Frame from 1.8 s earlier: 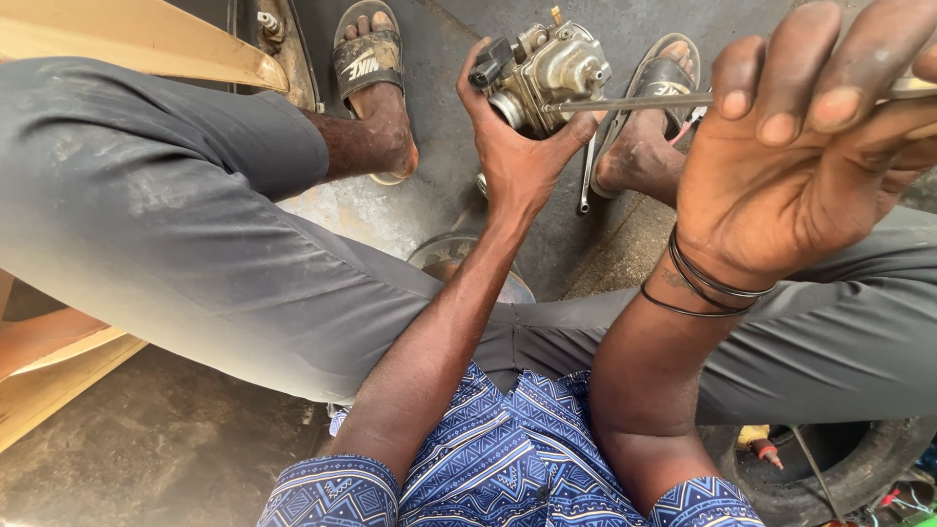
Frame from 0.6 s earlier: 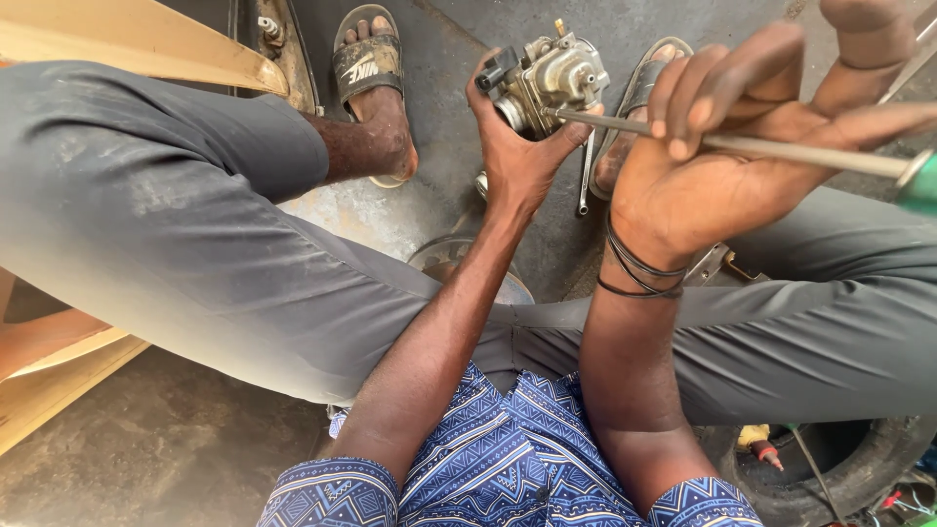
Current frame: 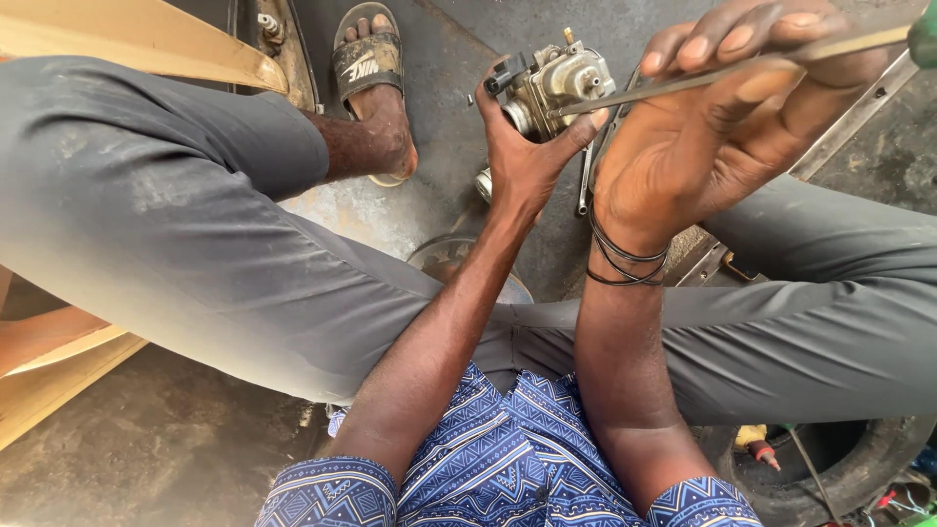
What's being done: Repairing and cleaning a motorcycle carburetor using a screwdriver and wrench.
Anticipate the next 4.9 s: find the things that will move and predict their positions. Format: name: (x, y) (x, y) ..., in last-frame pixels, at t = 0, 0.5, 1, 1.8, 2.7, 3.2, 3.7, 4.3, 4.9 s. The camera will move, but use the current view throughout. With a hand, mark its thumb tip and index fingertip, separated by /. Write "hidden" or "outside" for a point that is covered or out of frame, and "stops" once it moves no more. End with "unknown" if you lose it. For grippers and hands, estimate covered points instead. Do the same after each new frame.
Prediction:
metal carburetor: (553, 91) (555, 90) (554, 90) (552, 93) (549, 94) (554, 96) (553, 94) (551, 91) (519, 82)
long green-handled screwdriver: (769, 63) (742, 42) (742, 36) (738, 35) (771, 46) (776, 54) (779, 43) (786, 75) (839, 51)
left hand: (597, 120)/(512, 61) (600, 121)/(513, 63) (598, 123)/(514, 63) (597, 123)/(514, 63) (596, 122)/(513, 68) (596, 125)/(513, 68) (597, 123)/(512, 67) (588, 122)/(510, 69) (559, 102)/(483, 77)
right hand: (765, 88)/(835, 41) (742, 66)/outside (719, 100)/outside (743, 64)/outside (746, 91)/(748, 26) (777, 82)/(730, 63) (754, 71)/(746, 51) (793, 96)/(794, 63) (870, 65)/(901, 35)

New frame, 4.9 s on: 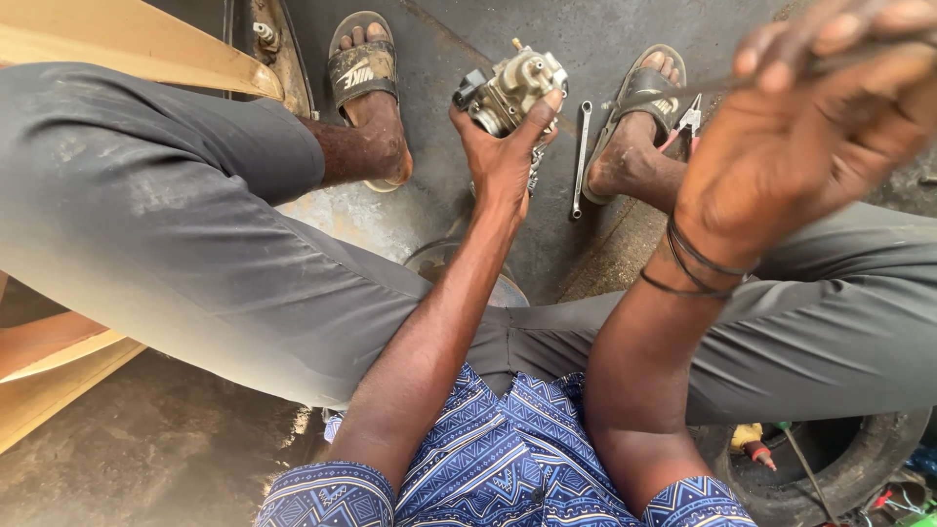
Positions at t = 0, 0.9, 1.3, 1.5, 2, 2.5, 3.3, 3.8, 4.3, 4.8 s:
metal carburetor: (514, 91) (512, 85) (509, 82) (510, 84) (512, 85) (513, 84) (513, 86) (512, 85) (519, 89) (556, 94)
long green-handled screwdriver: (820, 64) (602, 44) (600, 37) (600, 38) (598, 39) (597, 47) (607, 31) (605, 43) (676, 49) (793, 60)
left hand: (553, 110)/(479, 86) (545, 96)/(479, 80) (544, 94)/(478, 79) (544, 96)/(478, 80) (545, 97)/(479, 80) (544, 96)/(480, 80) (544, 99)/(479, 82) (544, 99)/(479, 80) (552, 108)/(485, 81) (597, 138)/(507, 50)
right hand: (849, 77)/(878, 50) (613, 21)/(608, 15) (609, 19)/(608, 6) (610, 20)/(609, 7) (610, 23)/(613, 6) (607, 25)/(613, 11) (616, 18)/(618, 7) (618, 17)/(615, 11) (832, 17)/(848, 2) outside/(897, 99)

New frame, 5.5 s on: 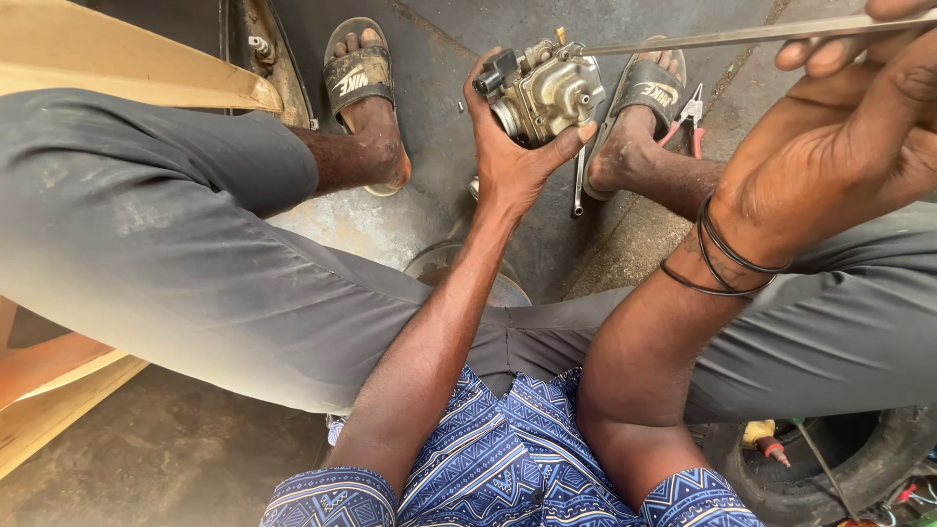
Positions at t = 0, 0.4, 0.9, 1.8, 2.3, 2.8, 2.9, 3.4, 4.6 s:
long green-handled screwdriver: (783, 32) (778, 36) (777, 38) (793, 73) (796, 69) (785, 44) (783, 32) (779, 27) (789, 16)
left hand: (589, 131)/(494, 53) (585, 130)/(491, 56) (585, 131)/(494, 57) (584, 132)/(499, 62) (588, 137)/(504, 61) (585, 135)/(504, 62) (586, 134)/(505, 63) (590, 136)/(507, 60) (594, 142)/(518, 64)
right hand: (929, 64)/(860, 44) (844, 52)/(815, 32) (898, 79)/(808, 78) (840, 109)/(832, 63) (847, 114)/(897, 64) (830, 87)/(873, 27) (820, 75)/(863, 16) (805, 65)/outside (819, 48)/outside

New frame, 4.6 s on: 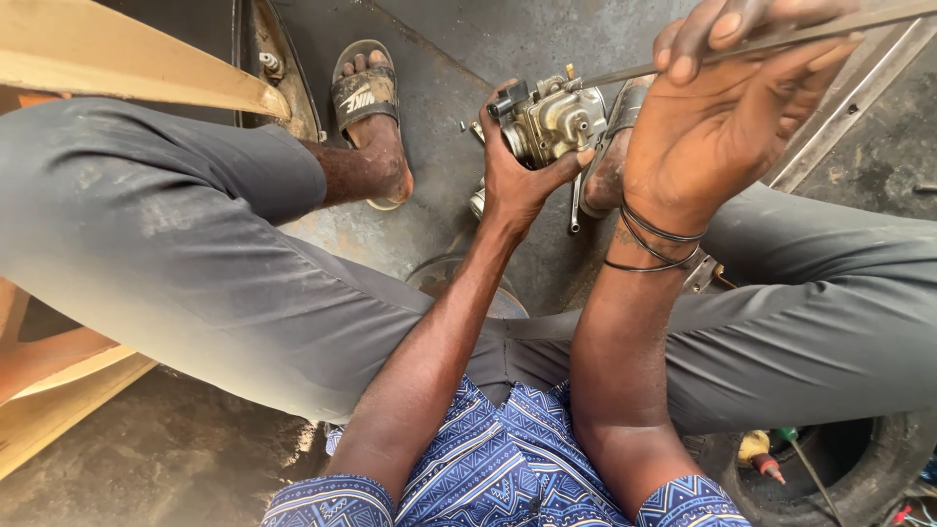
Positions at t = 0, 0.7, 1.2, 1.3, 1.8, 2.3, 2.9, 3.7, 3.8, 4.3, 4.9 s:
right hand: (797, 74)/(815, 18) (795, 80)/(845, 10) (810, 80)/(849, 9) (812, 79)/(844, 7) (787, 63)/(815, 7) (796, 68)/outside (819, 55)/outside (789, 61)/outside (788, 64)/outside (784, 59)/outside (841, 71)/(867, 19)

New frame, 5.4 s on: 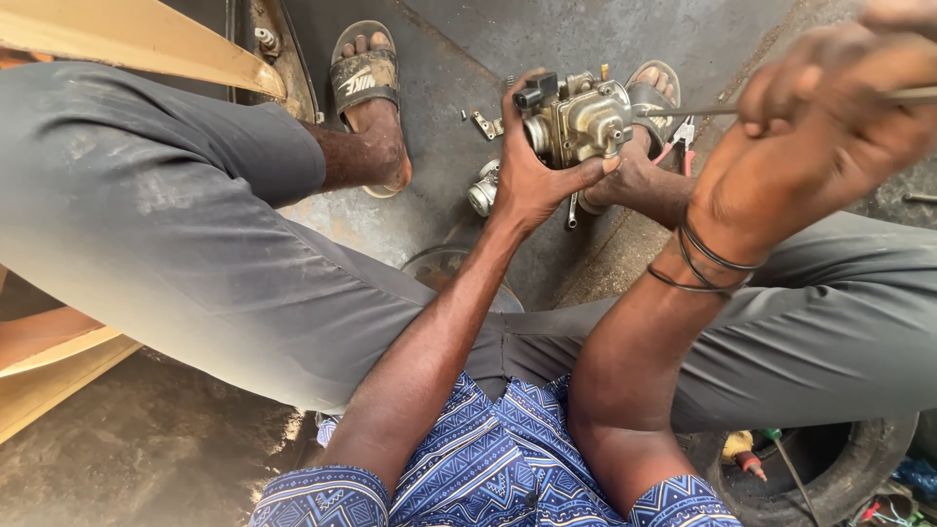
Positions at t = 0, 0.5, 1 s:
metal carburetor: (575, 117) (549, 99) (552, 99)
long green-handled screwdriver: (813, 102) (622, 42) (617, 44)
left hand: (608, 167)/(538, 71) (589, 141)/(498, 49) (585, 137)/(495, 53)
right hand: (879, 79)/(869, 62) (570, 58)/(595, 56) (588, 62)/(595, 69)

